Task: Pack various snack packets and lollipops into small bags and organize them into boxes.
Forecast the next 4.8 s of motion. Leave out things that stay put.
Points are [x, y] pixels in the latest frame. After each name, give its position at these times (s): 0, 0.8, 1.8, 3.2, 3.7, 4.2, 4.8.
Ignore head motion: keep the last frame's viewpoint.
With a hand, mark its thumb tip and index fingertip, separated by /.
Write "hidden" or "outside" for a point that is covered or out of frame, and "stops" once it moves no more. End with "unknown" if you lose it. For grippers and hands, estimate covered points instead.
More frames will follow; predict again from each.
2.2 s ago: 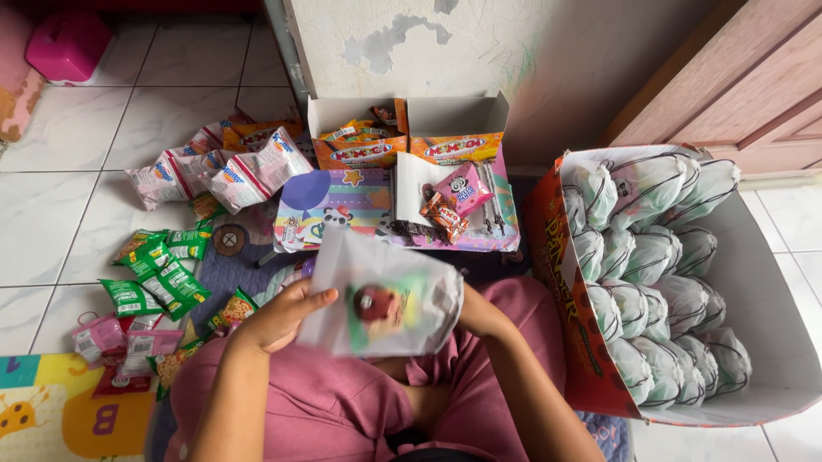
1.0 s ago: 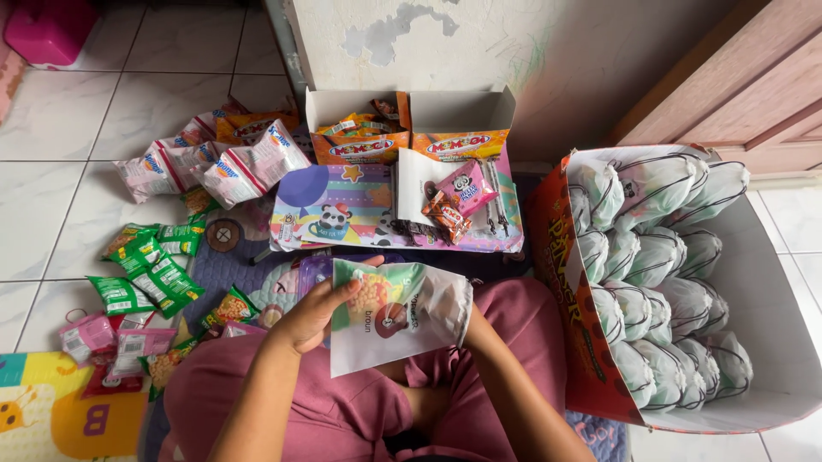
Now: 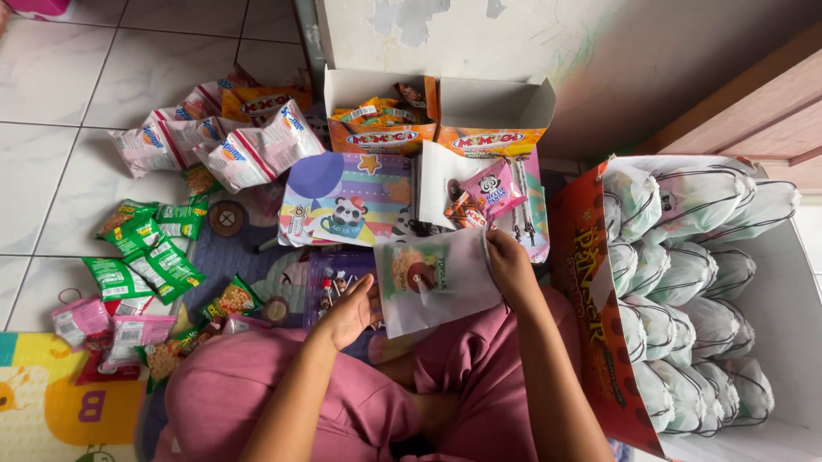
translucent drawstring bag with bear print: [437, 278] [431, 265] [413, 297] [472, 343] [466, 310] [462, 300] [438, 301]
green snack packet: [414, 268] [391, 260] [378, 295] [432, 319] [426, 287] [421, 280] hidden
red-brown snack packet: [466, 213] hidden [522, 239] [522, 339] [495, 318] [418, 329] hidden
left hand: [372, 278]/[385, 270] [393, 281]/[406, 269] [388, 324]/[388, 308] [426, 346]/[429, 321] [420, 314]/[426, 294] [413, 301]/[416, 281] [361, 304]/[425, 293]
right hand: [482, 243]/[477, 242] [535, 219]/[530, 205] [528, 268]/[554, 231] [536, 355]/[525, 325] [517, 326]/[490, 301] [520, 328]/[495, 313] [482, 323]/[468, 301]

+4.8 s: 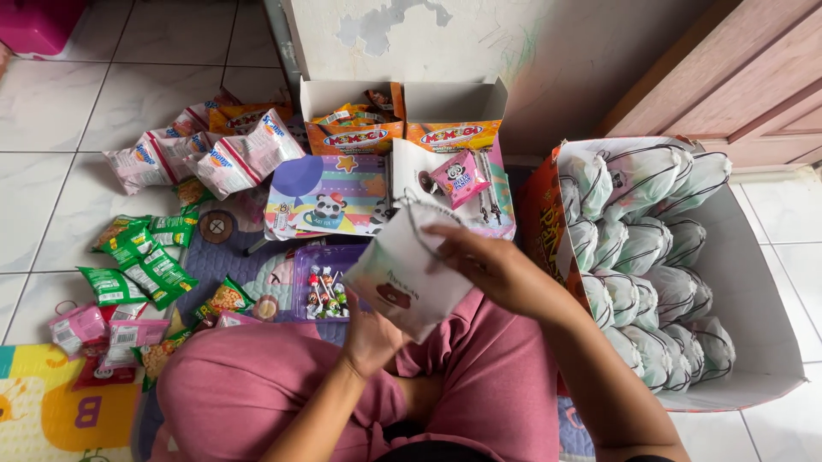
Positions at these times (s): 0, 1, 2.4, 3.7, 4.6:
translucent drawstring bag with bear print: [411, 267] [443, 337] [426, 286] [439, 292] [389, 254]
green snack packet: hidden [419, 352] [399, 300] hidden hidden
pink panda snack packet: [459, 178] [455, 182] [448, 274] [407, 287] [359, 255]
left hand: [345, 284]/[404, 271] [403, 322]/[414, 318] [384, 278]/[393, 275] [396, 277]/[397, 266] [337, 243]/[356, 253]
right hand: [443, 267]/[430, 250] [454, 175]/[436, 153] [461, 264]/[461, 256] [435, 287]/[429, 277] [459, 191]/[455, 179]

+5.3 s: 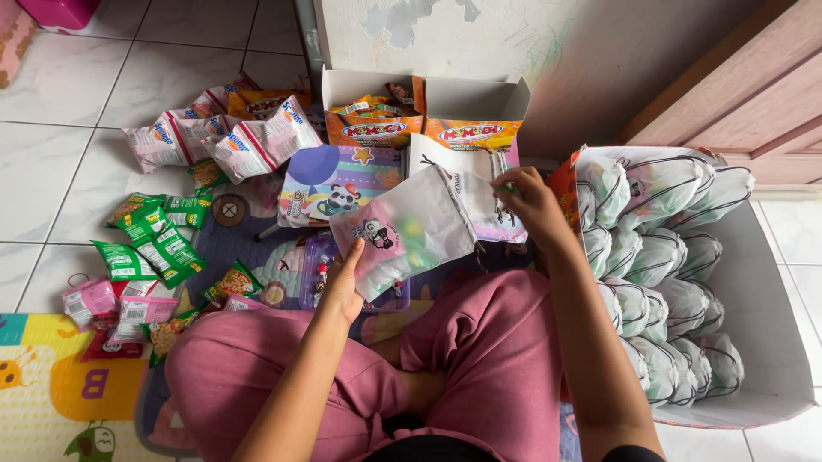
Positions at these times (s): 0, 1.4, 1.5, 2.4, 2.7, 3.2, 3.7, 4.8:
translucent drawstring bag with bear print: [403, 231] [450, 260] [451, 259] [446, 243] [421, 225] [386, 195] [363, 201] [370, 192]
pink panda snack packet: [375, 234] [421, 253] [423, 252] [409, 242] [384, 238] [357, 211] hidden hidden
left hand: [365, 232]/[362, 238] [410, 249]/[420, 251] [413, 248]/[424, 251] [398, 240]/[407, 239] [365, 240]/[385, 233] [337, 210]/[337, 204] [322, 252]/[298, 210] [348, 248]/[365, 211]
right hand: [501, 195]/[494, 186] [489, 296]/[480, 269] [483, 281]/[473, 266] [510, 264]/[491, 235] [492, 240]/[513, 169] [427, 187]/[426, 185] [381, 238]/[364, 222] [390, 240]/[367, 221]

